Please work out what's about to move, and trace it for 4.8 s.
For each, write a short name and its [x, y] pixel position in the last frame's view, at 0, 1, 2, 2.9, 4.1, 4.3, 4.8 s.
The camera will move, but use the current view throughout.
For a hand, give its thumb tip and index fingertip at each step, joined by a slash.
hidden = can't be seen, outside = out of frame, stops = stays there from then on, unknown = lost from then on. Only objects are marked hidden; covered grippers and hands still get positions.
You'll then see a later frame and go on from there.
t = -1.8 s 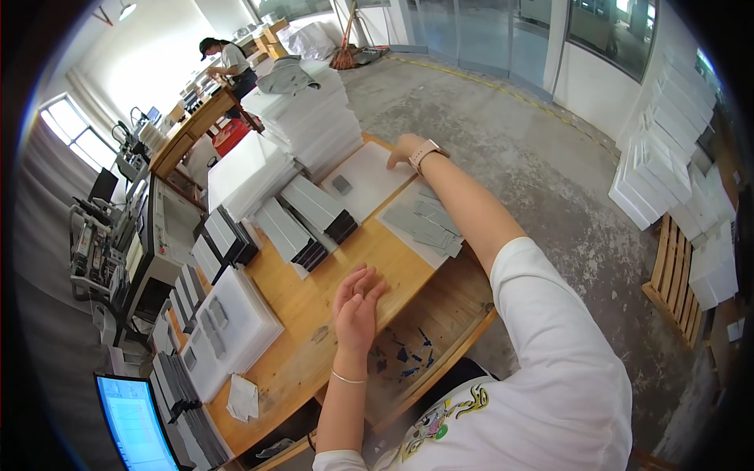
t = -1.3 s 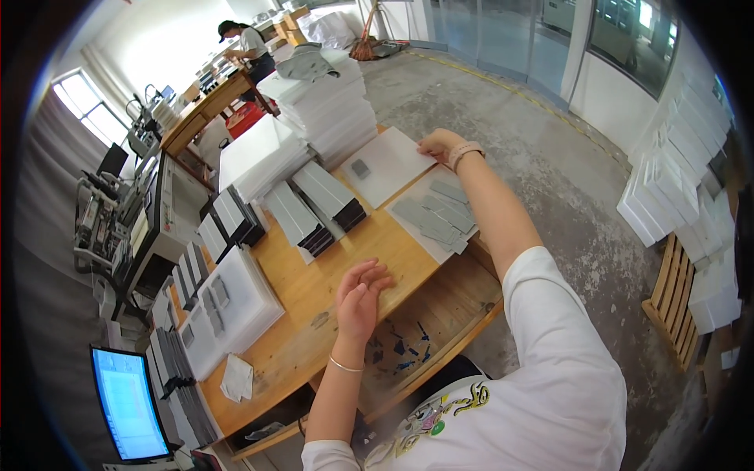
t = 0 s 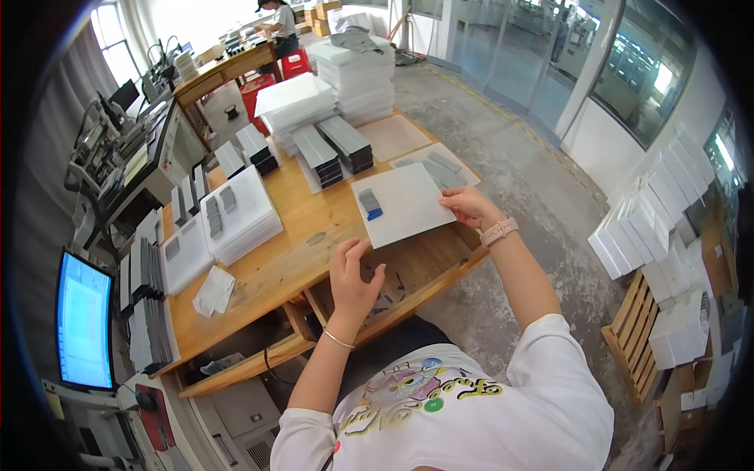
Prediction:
translucent white plastic sheet: [403, 204] [352, 225] stops
stack of small grey metal plates: [369, 200] [323, 228] stops
small plate with blue film: [375, 214] [331, 242] [334, 242] [334, 245] [341, 257] stops
left hand: [377, 264]/[367, 242] [337, 274]/[334, 264] [330, 253]/[325, 244] [333, 252]/[329, 245] [345, 281]/[334, 261] stops
right hand: [439, 199]/[434, 195] [349, 239]/[344, 231] [345, 245]/[340, 237] [343, 240]/[342, 237] [359, 272]/[348, 257] [360, 272]/[348, 258] [358, 272]/[344, 253]

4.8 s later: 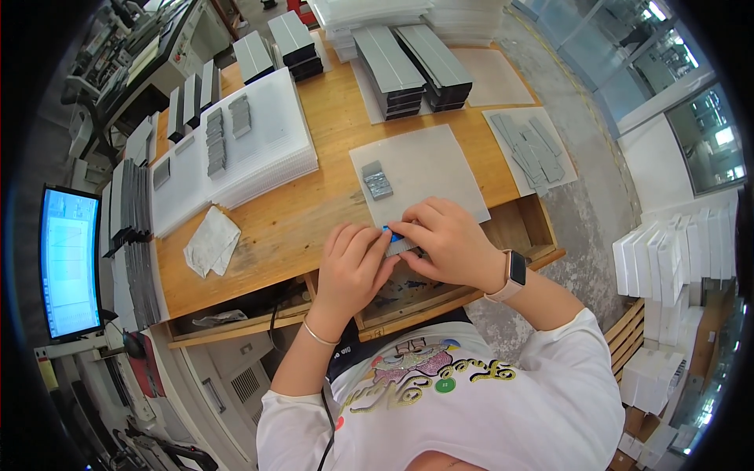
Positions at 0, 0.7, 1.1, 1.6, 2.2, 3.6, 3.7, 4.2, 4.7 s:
small plate with blue film: [394, 234] [396, 251] [396, 250] [394, 220] [392, 211] hidden hidden hidden hidden
left hand: [392, 258]/[386, 235] [390, 259]/[387, 245] [389, 256]/[387, 241] [385, 248]/[368, 217] [385, 232]/[355, 193] [349, 172]/[346, 147] [364, 170]/[344, 142] [355, 164]/[339, 140] [369, 199]/[346, 161]
right hand: [412, 252]/[400, 225] [410, 254]/[405, 244] [414, 254]/[409, 245] [410, 229]/[406, 219] [404, 215]/[402, 206] [390, 195]/[393, 177] unknown

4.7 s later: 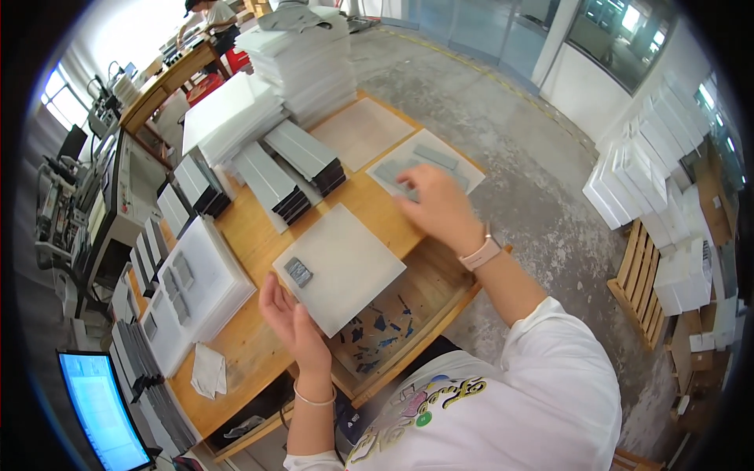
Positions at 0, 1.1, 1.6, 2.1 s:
flat grey metal strip: hidden [429, 193] [379, 261] [345, 296]
left hand: [295, 301]/[269, 277] [369, 296]/[373, 275] [382, 263]/[371, 236] [347, 300]/[331, 278]
right hand: [398, 202]/[402, 186] [431, 193]/[433, 190] [410, 254]/[406, 248] [372, 299]/[362, 291]

